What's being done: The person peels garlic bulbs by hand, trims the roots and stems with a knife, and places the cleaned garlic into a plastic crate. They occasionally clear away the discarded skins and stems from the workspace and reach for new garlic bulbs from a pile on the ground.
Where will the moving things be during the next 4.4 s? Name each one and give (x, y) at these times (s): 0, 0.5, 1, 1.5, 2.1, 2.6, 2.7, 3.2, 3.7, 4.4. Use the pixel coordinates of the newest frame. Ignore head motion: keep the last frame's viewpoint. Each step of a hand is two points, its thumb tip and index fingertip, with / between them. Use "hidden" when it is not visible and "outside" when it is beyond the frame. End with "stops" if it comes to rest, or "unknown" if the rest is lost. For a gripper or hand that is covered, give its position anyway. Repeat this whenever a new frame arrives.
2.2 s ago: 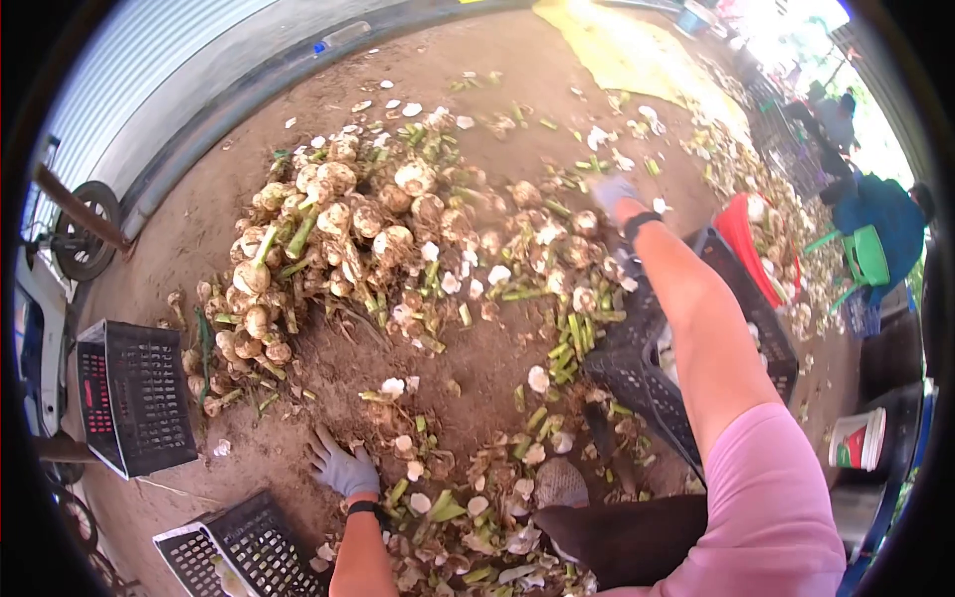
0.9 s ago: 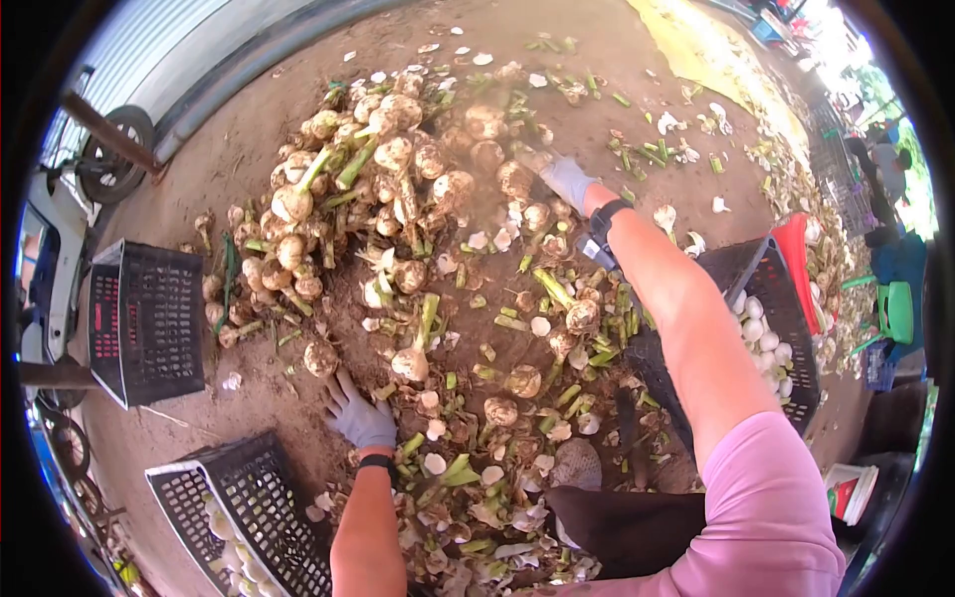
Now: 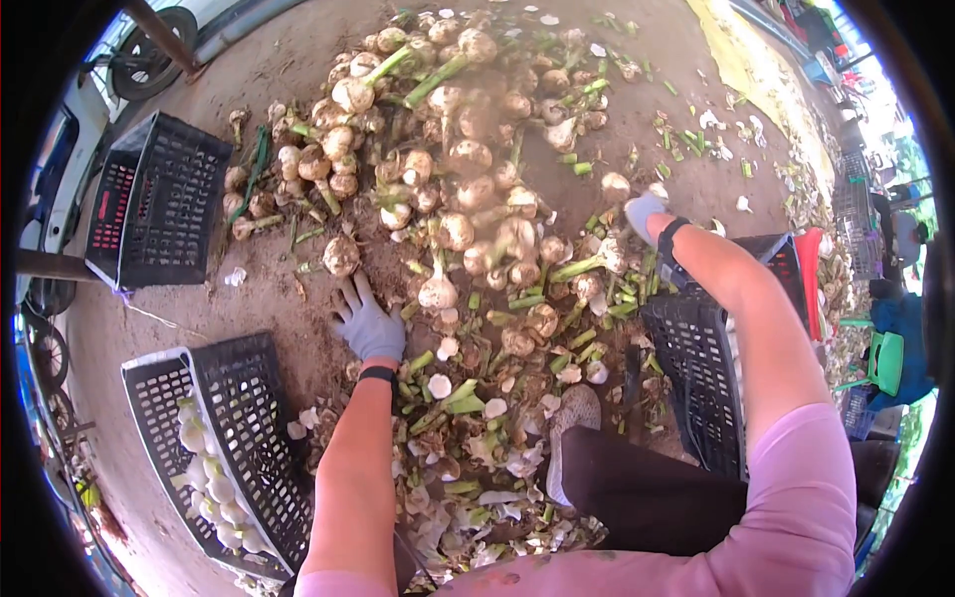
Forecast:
cleaver knife: (633, 373) (633, 373) (633, 373) (633, 373) (630, 371) (596, 344) (583, 345) (496, 424) (544, 323) (579, 357)
garlic bulb with stem: hidden hidden hidden hidden (469, 325) (473, 344) (476, 350) (516, 376) (527, 409) (530, 437)
left hand: (394, 305)/(357, 273) (448, 424)/(449, 397) (494, 425)/(493, 393) (430, 345)/(432, 307) (486, 359)/(495, 334) (500, 366)/(467, 321) (504, 376)/(476, 330) (546, 397)/(540, 364) (559, 430)/(556, 392) (550, 470)/(536, 412)
right hand: (629, 211)/(631, 206) (466, 246)/(468, 243) (532, 402)/(542, 352) (547, 423)/(540, 404) (632, 419)/(644, 405) (608, 376)/(623, 359) (591, 384)/(603, 368) (552, 410)/(554, 402) (576, 357)/(587, 350) (580, 403)/(585, 390)

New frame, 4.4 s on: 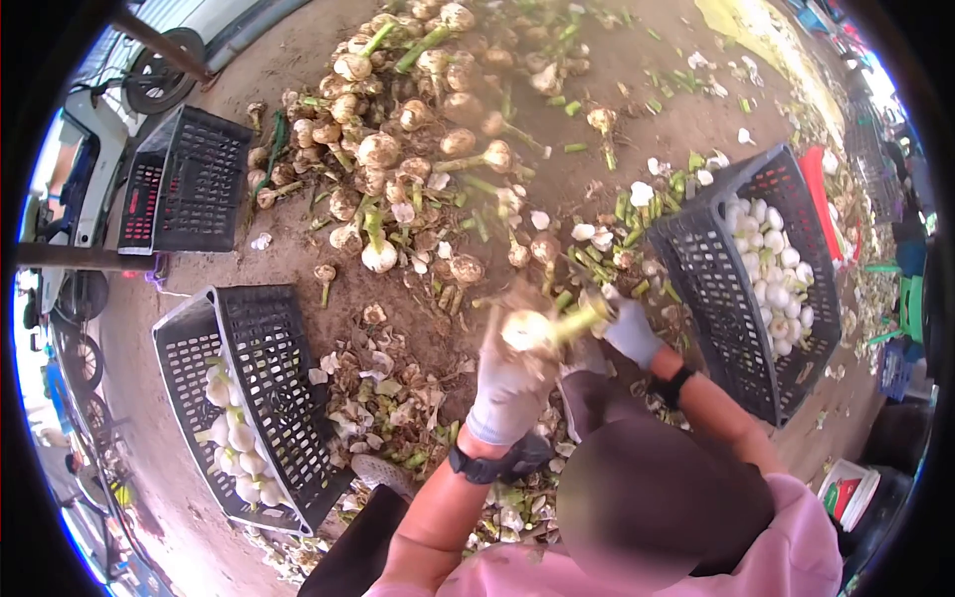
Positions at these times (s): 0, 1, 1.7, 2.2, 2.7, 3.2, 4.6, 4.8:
cleaver knife: (585, 276) (499, 335) (581, 267) (590, 273) (594, 257) (536, 274) (532, 290) (511, 307)
garlic bulb with stem: (525, 331) hidden (533, 309) stops
garlic bulb with stem: (466, 270) (512, 286) (474, 290) (534, 331) (480, 345) stops
small garlic bulb: (518, 255) (518, 255) (518, 255) (518, 255) (520, 252) (533, 292) hidden hidden
garlic bulb with stem: (545, 249) (545, 249) (545, 249) (545, 249) (545, 249) (545, 249) (517, 256) (523, 262)
left hand: (543, 357)/(527, 301) (519, 306)/(518, 284) (486, 313)/(457, 270) (542, 373)/(538, 297) (516, 268)/(520, 238) (559, 315)/(550, 283) (549, 272)/(529, 227) (553, 279)/(534, 240)
right hand: (590, 321)/(595, 310) (548, 317)/(552, 297) (578, 309)/(584, 301) (587, 308)/(586, 299) (592, 302)/(591, 285) (572, 296)/(578, 281) (575, 293)/(578, 273) (561, 302)/(567, 280)

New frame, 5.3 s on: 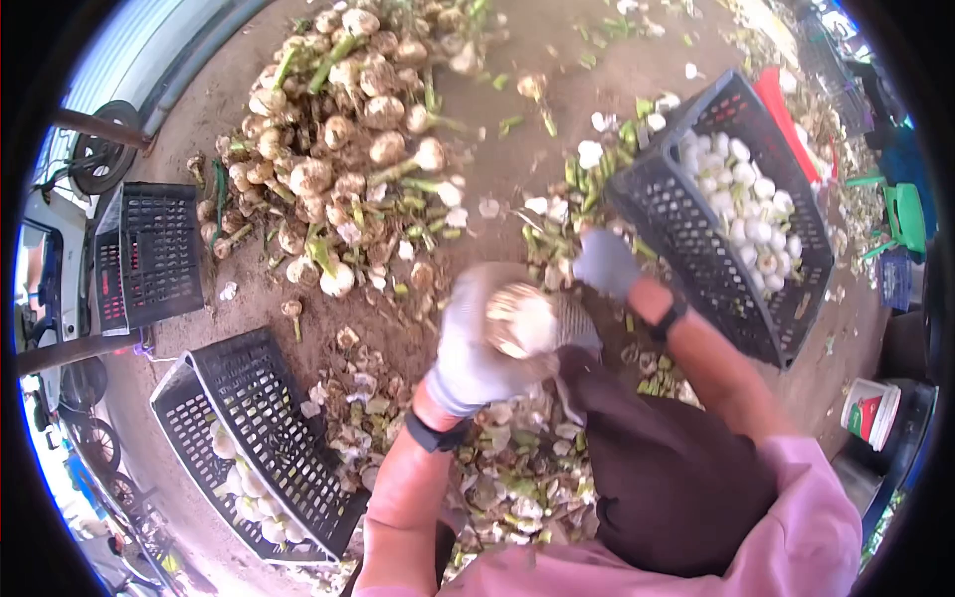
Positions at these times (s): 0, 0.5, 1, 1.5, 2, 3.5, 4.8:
cleaver knife: (549, 239) (545, 240) (551, 232) (469, 293) (536, 234) (494, 228) (488, 260)
garlic bulb with stem: (521, 319) (454, 285) (507, 313) hidden hidden hidden hidden
garlic bulb with stem: (451, 193) (451, 193) (443, 184) (478, 244) (464, 272) hidden hidden
garlic bulb with long stem: (430, 154) (430, 154) (430, 154) (430, 154) (430, 154) (473, 258) hidden
large white garlic bulb: (336, 278) (336, 278) (336, 278) (336, 278) (336, 278) (336, 278) (415, 251)
left hand: (533, 337)/(511, 273) (481, 313)/(449, 262) (462, 216)/(445, 175) (490, 245)/(477, 215) (473, 290)/(441, 248) (511, 294)/(493, 238) (444, 270)/(411, 230)
right hand: (567, 260)/(575, 251) (545, 285)/(546, 264) (565, 270)/(562, 248) (523, 276)/(526, 255) (545, 263)/(549, 245) (532, 240)/(545, 230) (513, 274)/(516, 255)

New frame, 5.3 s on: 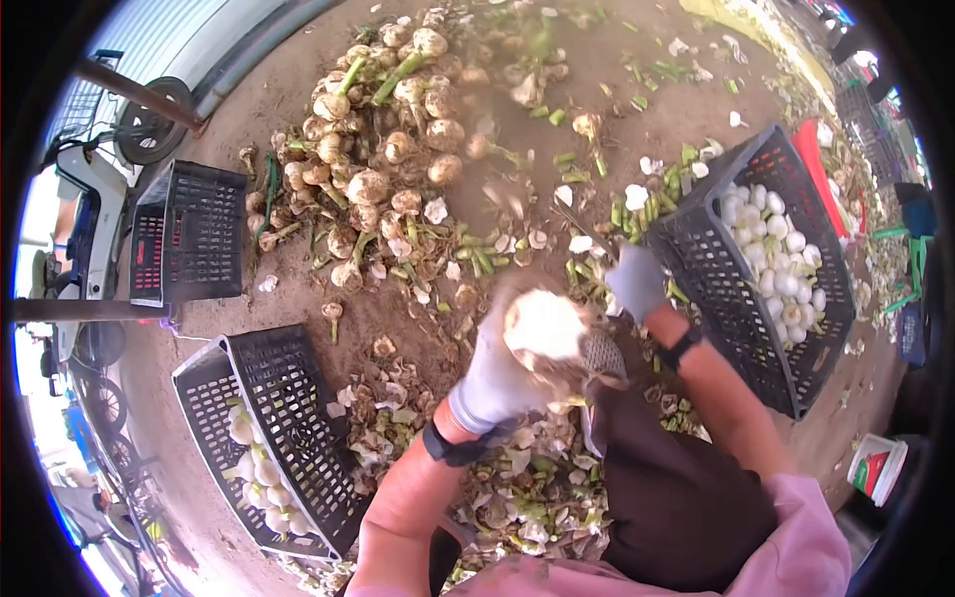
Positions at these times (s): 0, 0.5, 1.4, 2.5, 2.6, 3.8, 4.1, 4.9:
cleaver knife: (582, 233) (578, 272) (593, 264) (505, 319) (538, 252) (563, 272) (507, 329) (613, 271)
large white garlic bulb: (543, 328) (526, 350) hidden hidden hidden hidden hidden hidden
garlic bulb with stem: hidden hidden (452, 290) (508, 282) (519, 309) hidden hidden hidden
garlic bulb with stem: hidden hidden hidden hidden hidden (518, 261) (524, 281) (543, 349)
left hand: (570, 351)/(545, 291) (574, 382)/(563, 304) (459, 296)/(434, 280) (534, 307)/(524, 274) (544, 332)/(539, 290) (535, 284)/(520, 243) (544, 300)/(525, 266) (478, 333)/(436, 286)
right hand: (598, 273)/(606, 263) (579, 311)/(580, 293) (600, 308)/(597, 292) (548, 300)/(555, 281) (577, 284)/(583, 269) (582, 294)/(585, 280) (560, 311)/(563, 292) (598, 309)/(601, 302)

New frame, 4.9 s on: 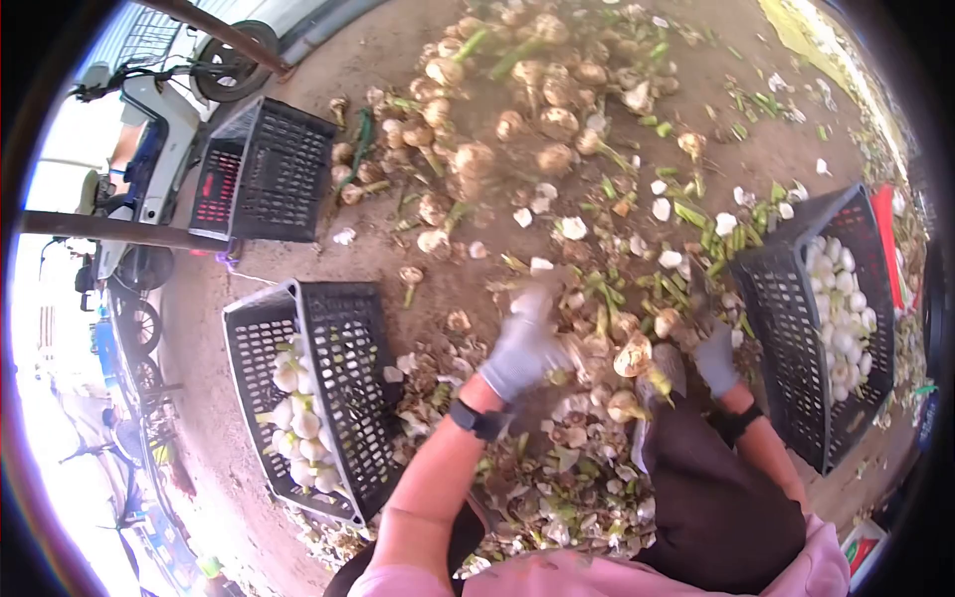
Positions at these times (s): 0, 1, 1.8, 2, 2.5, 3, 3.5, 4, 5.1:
cleaver knife: (698, 293) (605, 331) (665, 332) (689, 288) (681, 275) (665, 280) (583, 345) (663, 287) (574, 326)
small garlic bulb with stem: hidden (623, 293) (608, 299) (643, 350) hidden hidden hidden hidden hidden
large dirty garlic bulb: (473, 161) (473, 161) (473, 161) (473, 161) (473, 161) (533, 276) (598, 299) (574, 300) hidden
garlic bulb with stem: hidden hidden hidden hidden hidden (514, 217) (530, 217) (530, 217) (607, 278)
left hand: (574, 326)/(540, 272) (644, 313)/(632, 284) (631, 323)/(624, 289) (653, 386)/(661, 329) (519, 298)/(500, 251) (545, 296)/(535, 261) (625, 327)/(612, 286) (593, 327)/(572, 270) (621, 304)/(606, 251)
right hand: (678, 326)/(680, 320) (649, 317)/(657, 307) (674, 322)/(681, 311) (680, 313)/(680, 296) (672, 312)/(677, 298) (655, 323)/(659, 310) (629, 329)/(640, 313) (659, 325)/(663, 308) (631, 322)/(638, 303)

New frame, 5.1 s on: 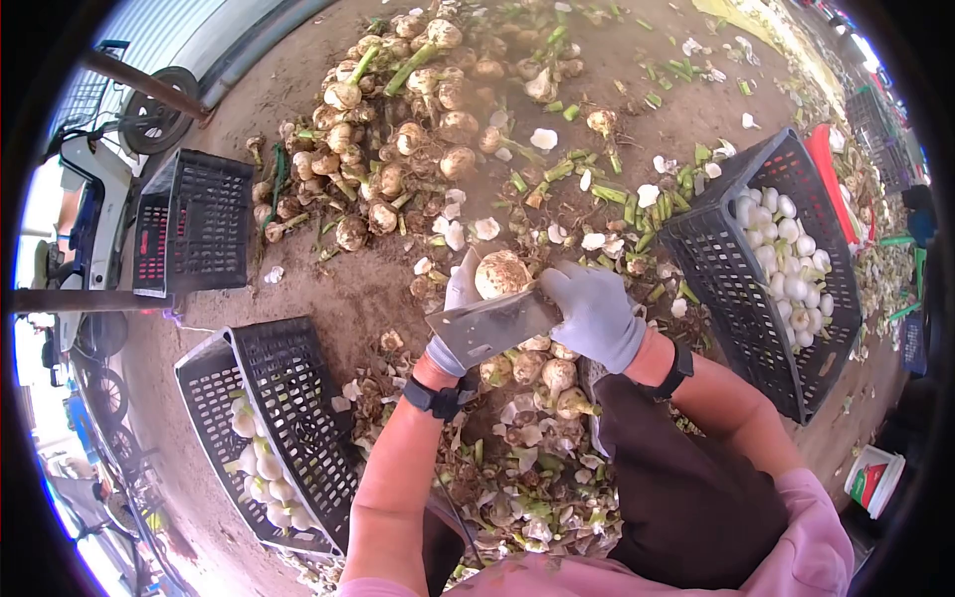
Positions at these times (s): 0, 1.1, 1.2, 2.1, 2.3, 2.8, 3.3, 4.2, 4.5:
cleaver knife: (489, 328) (607, 247) (604, 245) (577, 235) (585, 261) (597, 252) (531, 269) (599, 281) (607, 239)
garlic bulb with stem: (351, 233) (348, 228) (347, 228) (546, 327) (505, 294) (552, 332) hidden hidden hidden
garlic bulb with stem: hidden hidden hidden (439, 226) (439, 226) (439, 226) (484, 254) (523, 303) (541, 313)
left hand: (532, 298)/(509, 247) (382, 243)/(323, 223) (372, 242)/(332, 219) (578, 355)/(548, 280) (543, 318)/(500, 259) (454, 258)/(440, 210) (514, 274)/(488, 224) (562, 319)/(517, 266) (422, 183)/(417, 206)
right hand: (549, 314)/(551, 293) (601, 283)/(604, 270) (601, 278)/(605, 267) (588, 277)/(598, 264) (585, 294)/(594, 280) (597, 294)/(597, 269) (560, 276)/(570, 268) (577, 297)/(597, 290) (602, 276)/(601, 262)

